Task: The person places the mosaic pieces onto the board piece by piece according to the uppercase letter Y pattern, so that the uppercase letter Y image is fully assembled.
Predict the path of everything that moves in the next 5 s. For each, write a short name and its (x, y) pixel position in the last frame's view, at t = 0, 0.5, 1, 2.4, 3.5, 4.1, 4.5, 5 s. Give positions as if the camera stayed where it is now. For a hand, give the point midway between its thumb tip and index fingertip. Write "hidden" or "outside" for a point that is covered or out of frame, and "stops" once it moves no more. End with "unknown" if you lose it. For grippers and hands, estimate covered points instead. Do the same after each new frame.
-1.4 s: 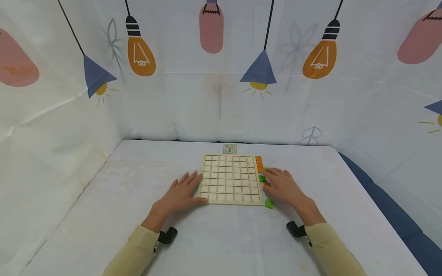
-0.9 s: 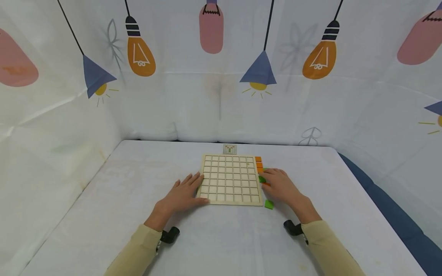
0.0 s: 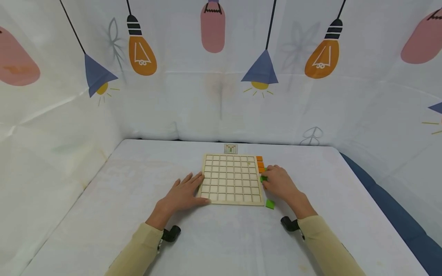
green square mosaic tile: (264, 178) (264, 178) (264, 177) (249, 178) (238, 184) (232, 187) stops
right hand: (264, 181) (265, 182) (265, 180) (248, 182) (237, 187) (232, 191) stops

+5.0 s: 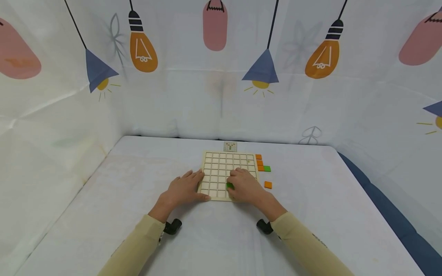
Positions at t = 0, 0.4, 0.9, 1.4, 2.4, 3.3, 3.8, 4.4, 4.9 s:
right hand: (229, 189) (231, 189) (236, 189) (243, 189) (257, 194) (266, 201) (267, 204) stops

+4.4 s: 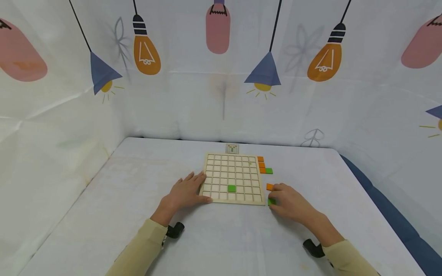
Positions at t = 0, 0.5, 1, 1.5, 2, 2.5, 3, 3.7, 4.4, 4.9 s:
green square mosaic tile: (271, 202) (272, 200) (271, 196) (264, 191) (261, 187) (256, 184) (253, 184) (247, 183) (241, 182) (238, 181)
right hand: (272, 208) (272, 206) (270, 201) (264, 196) (261, 192) (255, 189) (252, 188) (247, 187) (242, 186) (238, 185)

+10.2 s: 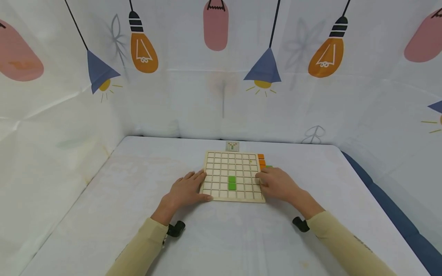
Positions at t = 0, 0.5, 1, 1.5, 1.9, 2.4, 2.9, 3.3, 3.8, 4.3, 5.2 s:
right hand: (260, 184) (268, 185) (272, 184) (274, 177) (272, 174) (271, 171) (271, 170) (272, 170) (273, 172) (273, 172) (262, 169)

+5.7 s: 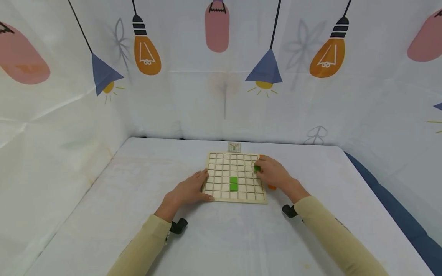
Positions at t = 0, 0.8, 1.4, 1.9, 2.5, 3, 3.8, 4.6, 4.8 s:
green square mosaic tile: (257, 168) (247, 170) (241, 172) (237, 172) (235, 173) stops
right hand: (258, 171) (247, 173) (241, 174) (236, 175) (234, 175) (233, 176) (234, 176) (242, 178) (245, 178)

